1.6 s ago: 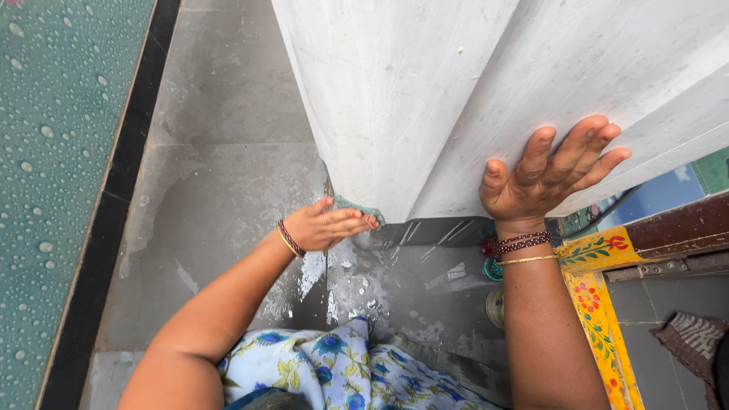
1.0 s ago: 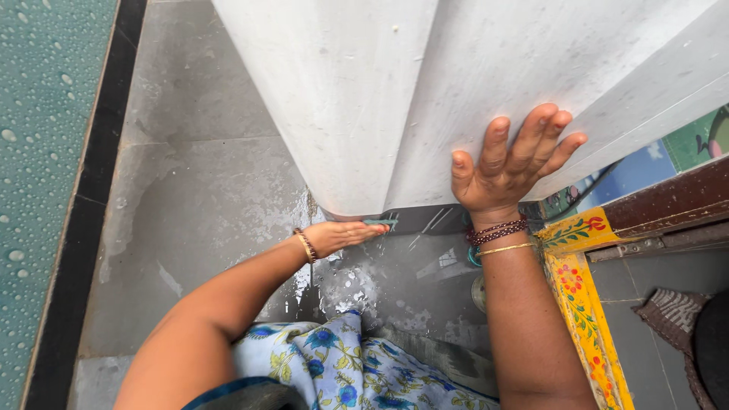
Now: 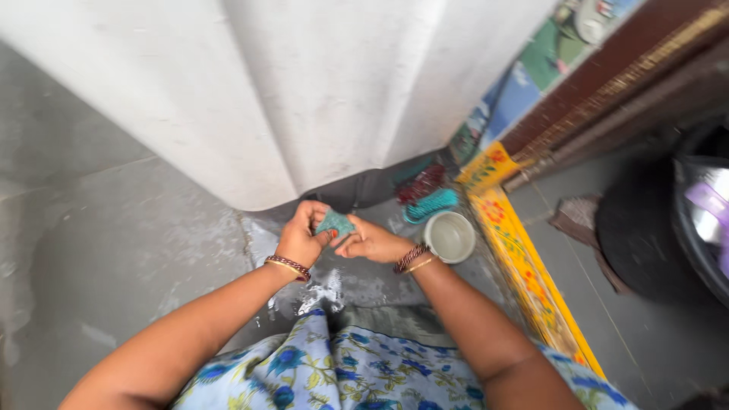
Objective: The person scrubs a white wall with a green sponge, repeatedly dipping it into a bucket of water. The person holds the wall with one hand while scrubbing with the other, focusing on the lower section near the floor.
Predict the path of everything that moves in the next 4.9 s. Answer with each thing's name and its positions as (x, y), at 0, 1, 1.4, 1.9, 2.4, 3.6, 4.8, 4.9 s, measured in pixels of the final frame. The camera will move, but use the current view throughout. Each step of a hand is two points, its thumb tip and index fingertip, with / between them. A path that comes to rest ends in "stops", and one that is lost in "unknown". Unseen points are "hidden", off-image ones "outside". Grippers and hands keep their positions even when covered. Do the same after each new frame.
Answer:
green scrub sponge: (335, 224) (403, 218) (425, 216) hidden hidden hidden hidden hidden
left hand: (331, 232)/(325, 210) (213, 136)/(190, 75) (212, 142)/(204, 105) (202, 159)/(208, 127) (207, 160)/(210, 123) (218, 165)/(222, 130) (203, 167)/(215, 132) (207, 164)/(219, 131)
right hand: (342, 249)/(335, 232) (418, 237)/(426, 241) (422, 207)/(426, 209) (258, 240)/(232, 223) (269, 228)/(244, 214) (325, 236)/(297, 235) (333, 243)/(322, 230) (331, 239)/(326, 228)

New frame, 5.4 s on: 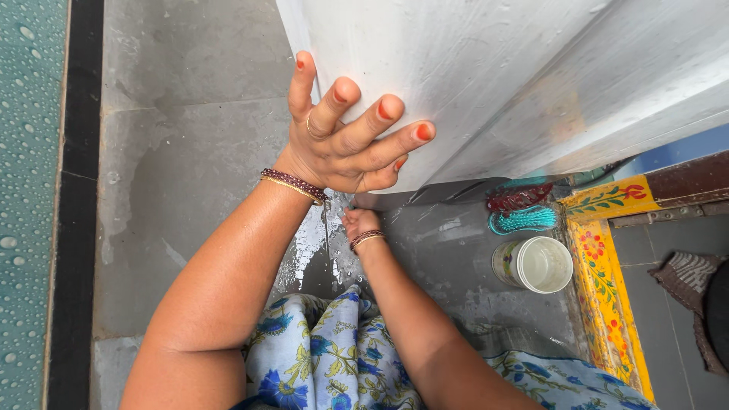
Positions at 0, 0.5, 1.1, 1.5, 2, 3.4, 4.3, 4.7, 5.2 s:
green scrub sponge: hidden hidden (412, 203) (397, 212) (436, 195) (607, 128) (524, 180) (638, 104) (632, 109)
left hand: (387, 157)/(433, 128) (390, 154)/(433, 127) (396, 158)/(435, 123) (396, 161)/(427, 125) (402, 160)/(431, 123) (424, 167)/(451, 139) (426, 170)/(452, 144) (424, 166)/(453, 138) (426, 172)/(454, 147)
right hand: (348, 202)/(349, 196) (346, 191)/(346, 185) (410, 203)/(418, 203) (394, 214)/(402, 206) (439, 192)/(449, 186) (544, 147)/(592, 131) (453, 187)/(513, 169) (529, 147)/(623, 134) (525, 149)/(622, 125)

